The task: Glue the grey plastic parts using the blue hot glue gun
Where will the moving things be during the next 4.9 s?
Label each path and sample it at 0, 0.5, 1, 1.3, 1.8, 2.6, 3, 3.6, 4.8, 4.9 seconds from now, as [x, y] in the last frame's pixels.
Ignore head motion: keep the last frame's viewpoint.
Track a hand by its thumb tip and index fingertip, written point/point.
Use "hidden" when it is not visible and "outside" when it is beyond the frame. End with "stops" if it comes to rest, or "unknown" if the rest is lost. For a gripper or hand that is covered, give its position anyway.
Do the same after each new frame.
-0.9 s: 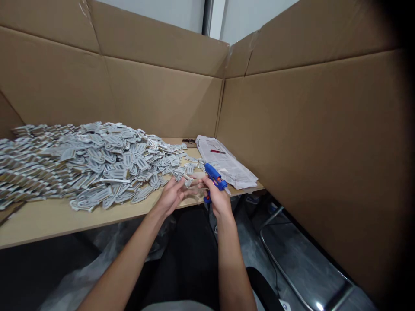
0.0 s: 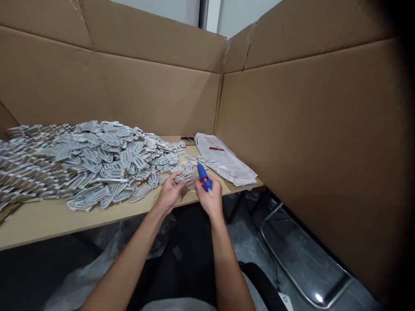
blue hot glue gun: [204, 177] [201, 177] [210, 176] [206, 184] [204, 186] [202, 187] [203, 187] [202, 187] [213, 175] [215, 175]
grey plastic part: [185, 177] [185, 177] [180, 179] [183, 181] [184, 182] [184, 183] [183, 183] [184, 183] [190, 191] [191, 194]
left hand: [191, 180]/[186, 172] [190, 179]/[187, 175] [187, 176]/[183, 174] [190, 180]/[190, 176] [189, 188]/[192, 176] [190, 188]/[193, 176] [188, 188]/[193, 178] [188, 188]/[193, 178] [196, 194]/[196, 197] [197, 197]/[197, 202]
right hand: [196, 180]/[198, 185] [196, 179]/[198, 186] [201, 177]/[202, 183] [202, 185]/[201, 191] [199, 189]/[200, 197] [197, 191]/[199, 199] [198, 190]/[199, 197] [197, 192]/[198, 197] [204, 176]/[203, 181] [205, 175]/[202, 180]

